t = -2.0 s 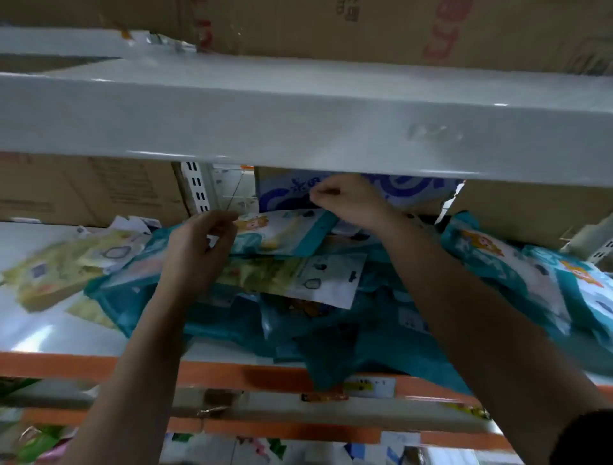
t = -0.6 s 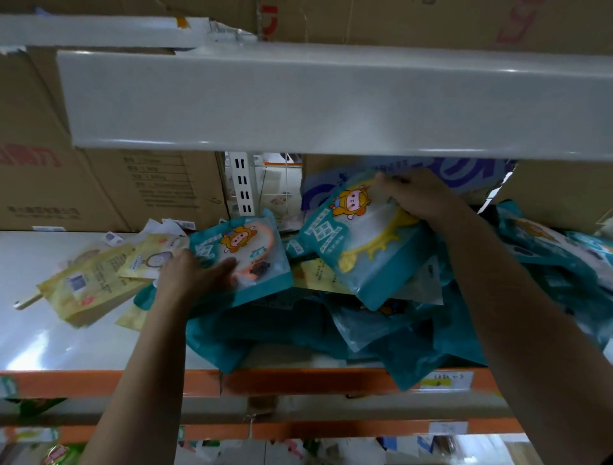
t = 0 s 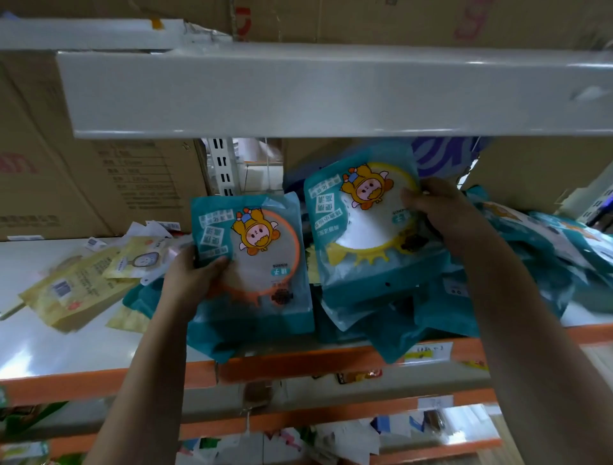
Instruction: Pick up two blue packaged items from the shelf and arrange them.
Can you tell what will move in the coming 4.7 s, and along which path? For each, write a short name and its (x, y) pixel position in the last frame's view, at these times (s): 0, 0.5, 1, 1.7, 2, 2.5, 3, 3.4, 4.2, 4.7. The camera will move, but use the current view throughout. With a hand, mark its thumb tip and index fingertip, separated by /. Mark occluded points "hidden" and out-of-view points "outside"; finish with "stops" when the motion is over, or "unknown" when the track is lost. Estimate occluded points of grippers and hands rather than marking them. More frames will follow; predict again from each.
teal packet with orange mirror: (253, 267) (211, 327) (68, 409) outside outside outside outside outside outside outside
teal packet with yellow mirror: (374, 225) (356, 296) (231, 367) outside outside outside outside outside outside outside
left hand: (224, 257)/(216, 247) (151, 313)/(151, 310) outside outside outside outside outside outside outside outside
right hand: (398, 192)/(397, 189) (402, 260)/(394, 268) (300, 313)/(290, 320) outside (1, 277)/outside (17, 258)/(3, 261) (10, 283)/outside outside/(1, 275) outside outside

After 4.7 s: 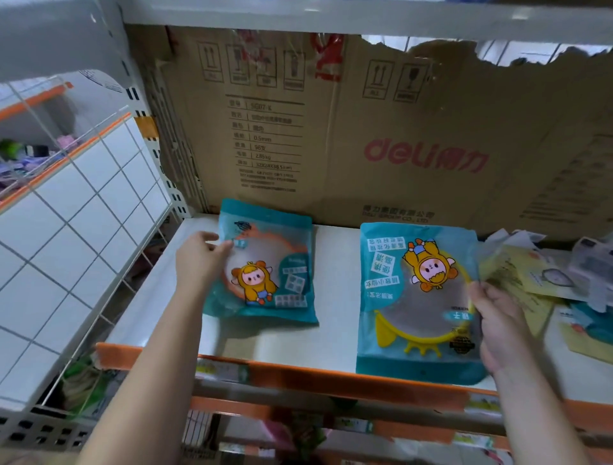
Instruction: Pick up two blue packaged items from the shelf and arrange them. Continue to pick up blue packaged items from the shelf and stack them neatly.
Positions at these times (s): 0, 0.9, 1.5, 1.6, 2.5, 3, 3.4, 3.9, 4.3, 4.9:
teal packet with orange mirror: (263, 264) (250, 262) (250, 262) (250, 262) (250, 262) (250, 262) (250, 262) (250, 262) hidden hidden
teal packet with yellow mirror: (420, 302) (394, 292) (374, 247) (361, 224) (364, 284) (362, 275) (353, 274) (353, 274) (353, 274) hidden
left hand: (231, 238)/(219, 236) (291, 224)/(284, 235) (333, 229)/(331, 231) (325, 225)/(326, 224) (276, 306)/(272, 300) (276, 309)/(273, 303) (305, 299)/(301, 294) (495, 317)/(488, 306) outside outside
right hand: (475, 286)/(454, 278) (434, 258)/(419, 262) (454, 238)/(462, 230) (442, 256)/(447, 253) (396, 282)/(391, 285) (390, 273)/(402, 269) (419, 276)/(429, 275) outside outside outside

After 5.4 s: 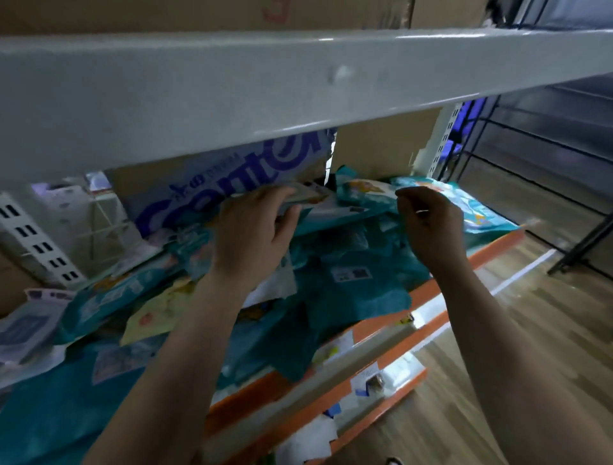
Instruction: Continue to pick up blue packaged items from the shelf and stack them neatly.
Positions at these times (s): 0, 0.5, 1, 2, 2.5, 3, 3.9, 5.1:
teal packet with orange mirror: (369, 194) (369, 194) (366, 196) (389, 189) (399, 194) (387, 194) (404, 203) (249, 319)
teal packet with blue mirror: (431, 195) (431, 195) (431, 195) (431, 195) (431, 195) (431, 195) (441, 197) (353, 220)
left hand: (298, 201)/(290, 195) (384, 190)/(361, 190) (372, 193)/(358, 196) (358, 159)/(353, 161) (414, 217)/(402, 195) (379, 193)/(375, 184) (395, 202)/(398, 203) (217, 399)/(225, 379)
right hand: (402, 199)/(395, 196) (423, 188)/(416, 188) (399, 214)/(398, 208) (448, 197)/(441, 191) (456, 188)/(460, 176) (437, 186)/(435, 177) (450, 190)/(460, 191) (391, 212)/(379, 206)

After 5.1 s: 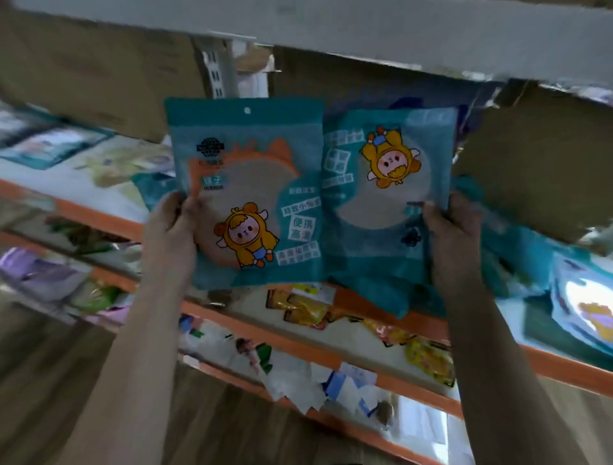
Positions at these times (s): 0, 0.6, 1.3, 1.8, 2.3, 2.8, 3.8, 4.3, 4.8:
teal packet with orange mirror: (249, 192) (1, 202) outside outside outside stops
teal packet with blue mirror: (388, 197) (97, 178) (54, 115) (37, 113) (3, 118) (6, 127) outside (30, 92) (53, 98)
left hand: (194, 197)/(207, 197) outside outside outside outside outside outside outside outside
right hand: (424, 206)/(415, 193) (182, 191)/(174, 179) (110, 128)/(106, 118) (85, 122)/(86, 115) (42, 128)/(41, 120) (31, 132)/(35, 125) outside/(5, 103) (26, 110)/(27, 115) (33, 111)/(33, 105)

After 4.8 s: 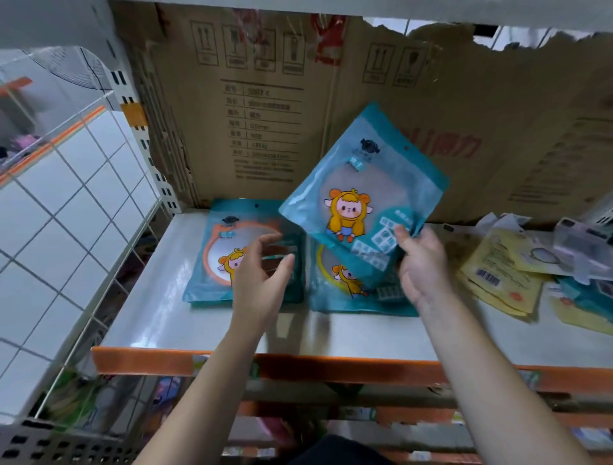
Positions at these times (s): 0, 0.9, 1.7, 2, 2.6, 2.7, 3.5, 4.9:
teal packet with blue mirror: (364, 195) (357, 256) stops
left hand: (293, 253)/(284, 238) (285, 297)/(278, 290) (313, 287)/(304, 280) (440, 286)/(425, 275) outside outside outside outside
right hand: (393, 228)/(393, 219) (385, 265)/(393, 250) (424, 259)/(427, 253) (529, 282)/(527, 271) outside outside outside outside

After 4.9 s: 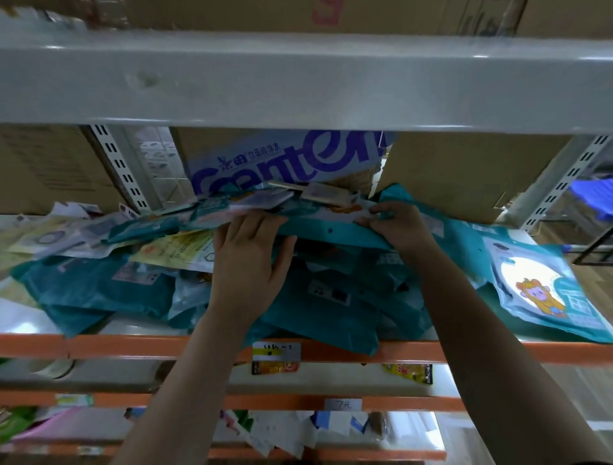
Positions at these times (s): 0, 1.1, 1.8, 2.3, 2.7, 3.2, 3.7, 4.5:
teal packet with pale blue mirror: (330, 221) (438, 279) (434, 282) (434, 287) (430, 288) (416, 293) (349, 264) (49, 305)
teal packet with pale blue mirror: hidden (324, 229) (332, 240) (329, 247) (333, 260) (337, 273) (246, 255) outside
left hand: (289, 234)/(278, 222) (316, 247)/(313, 251) (347, 268)/(335, 278) (305, 230)/(285, 230) (316, 260)/(293, 242) (320, 269)/(311, 270) (197, 286)/(189, 267) outside
right hand: (354, 218)/(365, 212) (486, 284)/(477, 271) (483, 279)/(471, 273) (479, 280)/(466, 275) (472, 278)/(458, 274) (465, 278)/(447, 279) (395, 259)/(391, 265) (67, 293)/(54, 292)

